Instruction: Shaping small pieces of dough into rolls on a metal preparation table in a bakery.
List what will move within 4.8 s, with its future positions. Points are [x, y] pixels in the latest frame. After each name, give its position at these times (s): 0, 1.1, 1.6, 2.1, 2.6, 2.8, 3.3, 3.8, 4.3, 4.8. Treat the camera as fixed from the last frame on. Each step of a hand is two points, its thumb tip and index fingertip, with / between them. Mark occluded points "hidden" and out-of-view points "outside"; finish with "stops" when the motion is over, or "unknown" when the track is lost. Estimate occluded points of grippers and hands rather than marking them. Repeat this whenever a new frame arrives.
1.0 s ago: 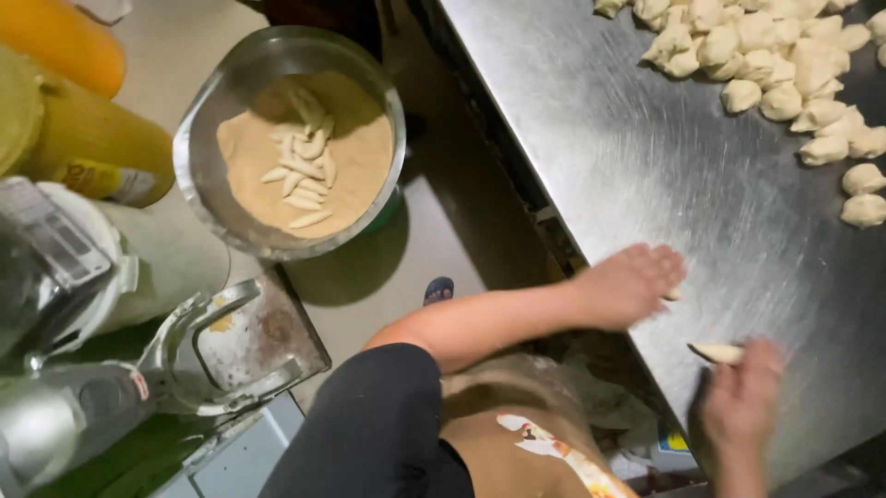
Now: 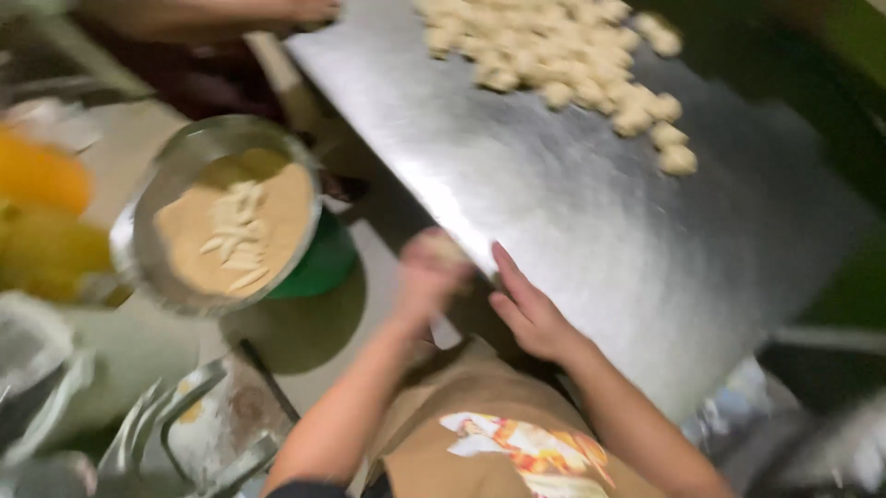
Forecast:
tapered dough roll: [439, 248] [283, 216] [283, 216] [283, 216] [283, 216] [283, 216] [283, 216] hidden hidden hidden
tapered dough roll: [448, 252] [285, 226] [285, 226] [285, 226] [285, 226] [285, 226] [285, 226] hidden hidden hidden
small dough piece: [667, 137] hidden hidden hidden hidden hidden [498, 208] [587, 241] [543, 274] [292, 190]
small dough piece: [677, 160] hidden hidden hidden hidden [611, 259] [653, 291] [614, 259] [641, 298] [300, 203]
left hand: [465, 262]/[444, 239] [537, 170]/[510, 159] [557, 155]/[524, 155] [545, 143]/[516, 155] [507, 198]/[503, 163] [511, 180]/[518, 151] [510, 219]/[496, 212] [619, 216]/[590, 169] [554, 287]/[539, 273] [333, 214]/[289, 189]
right hand: [506, 288]/[504, 244] [629, 213]/[658, 194] [606, 202]/[642, 198] [619, 189]/[637, 219] [614, 255]/[641, 243] [625, 241]/[655, 225] [638, 297]/[656, 283] [628, 225]/[659, 209] [619, 300]/[637, 287] [556, 200]/[565, 183]

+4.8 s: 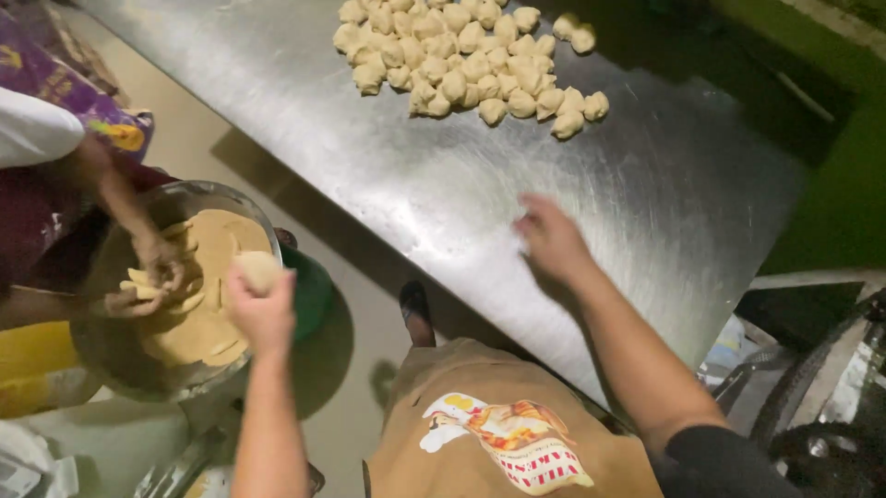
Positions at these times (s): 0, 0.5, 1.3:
small dough ball: [566, 125] [570, 176] hidden
small dough ball: [438, 105] [421, 72] hidden
left hand: [299, 276]/[248, 261] [441, 108]/[434, 76] [482, 186]/[451, 186]
right hand: [518, 221]/[523, 201] [571, 167]/[587, 158] [515, 216]/[542, 186]

